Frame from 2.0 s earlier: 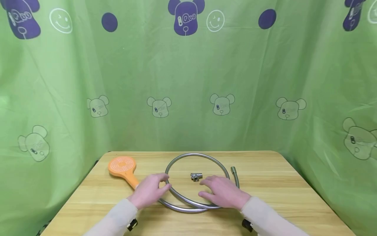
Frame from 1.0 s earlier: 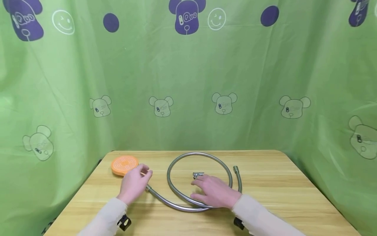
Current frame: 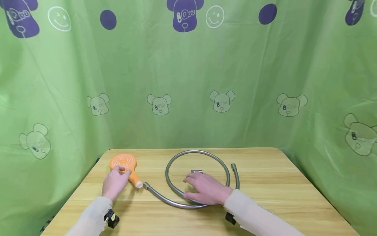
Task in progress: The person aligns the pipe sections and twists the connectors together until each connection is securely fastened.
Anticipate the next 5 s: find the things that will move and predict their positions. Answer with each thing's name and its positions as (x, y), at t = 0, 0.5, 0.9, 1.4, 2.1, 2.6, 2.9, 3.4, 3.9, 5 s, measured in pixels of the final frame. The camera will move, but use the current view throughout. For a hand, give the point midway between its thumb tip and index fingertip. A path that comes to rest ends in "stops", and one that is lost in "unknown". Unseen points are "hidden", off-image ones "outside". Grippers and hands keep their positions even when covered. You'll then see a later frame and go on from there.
right hand: (193, 186) (191, 186) (188, 186) (184, 188) (174, 195) (172, 196) (171, 197) (170, 201) stops

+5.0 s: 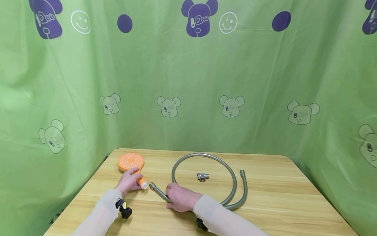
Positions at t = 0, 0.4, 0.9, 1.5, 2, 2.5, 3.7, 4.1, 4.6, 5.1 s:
orange handheld shower head: (133, 167) (133, 167) (133, 167) (134, 167) (134, 163) (133, 161) (127, 157) stops
left hand: (151, 171) (152, 172) (152, 173) (152, 173) (152, 170) (152, 168) (148, 165) stops
right hand: (177, 202) (178, 202) (178, 202) (178, 202) (178, 202) (178, 202) (176, 200) (176, 199) (173, 195) (169, 192)

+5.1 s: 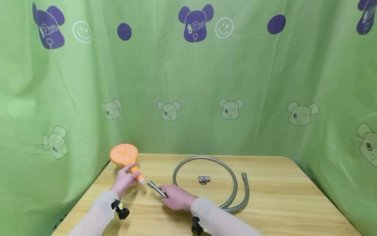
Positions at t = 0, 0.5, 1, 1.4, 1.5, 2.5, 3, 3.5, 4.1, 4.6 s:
orange handheld shower head: (127, 160) (127, 158) (126, 158) (126, 160) (126, 160) (126, 158) (127, 157) (129, 154) stops
left hand: (148, 168) (148, 166) (147, 166) (147, 166) (147, 166) (147, 165) (149, 164) (151, 162) stops
right hand: (169, 195) (169, 192) (166, 193) (166, 189) (165, 189) (161, 185) (161, 185) (161, 182) (162, 180) (162, 179)

